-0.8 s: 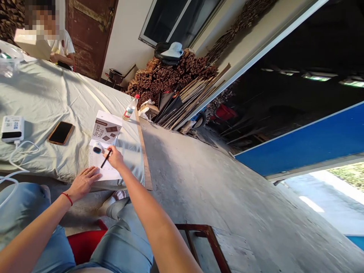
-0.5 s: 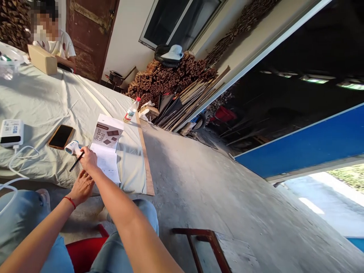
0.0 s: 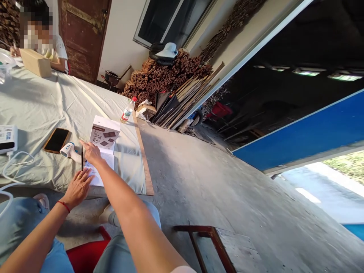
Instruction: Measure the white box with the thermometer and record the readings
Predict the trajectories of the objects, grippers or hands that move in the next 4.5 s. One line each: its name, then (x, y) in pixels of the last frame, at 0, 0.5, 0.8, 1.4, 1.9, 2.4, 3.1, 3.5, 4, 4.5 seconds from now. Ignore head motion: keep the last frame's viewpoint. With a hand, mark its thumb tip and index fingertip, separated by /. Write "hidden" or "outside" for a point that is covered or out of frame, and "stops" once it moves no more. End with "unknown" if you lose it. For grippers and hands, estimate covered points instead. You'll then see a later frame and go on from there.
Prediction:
white and blue infrared thermometer: (70, 152) (70, 152) (66, 152) (57, 152) stops
black pen: (82, 159) (90, 163) (81, 164) (67, 157) stops
white box with brown print: (105, 133) (105, 133) (105, 133) (105, 133) (106, 132) (122, 127) (81, 138) stops
white paper record sheets: (102, 164) (101, 167) (100, 166) (101, 166) (101, 166) (101, 166) (109, 174) (108, 173) stops
left hand: (87, 186)/(94, 178) (92, 167)/(96, 163) (79, 166)/(87, 166) (87, 164)/(89, 158) (91, 154)/(92, 150) (95, 158)/(98, 158) (96, 170)/(99, 164) (96, 169)/(96, 164) (95, 168)/(97, 166) (97, 172)/(99, 165)
right hand: (88, 151)/(81, 145) (110, 157)/(111, 154) (110, 159)/(110, 155) (110, 154)/(114, 149) (104, 141)/(111, 135) (118, 137)/(125, 131) (93, 150)/(101, 138) (119, 168)/(118, 165) (116, 173)/(114, 171) (106, 174)/(104, 169)

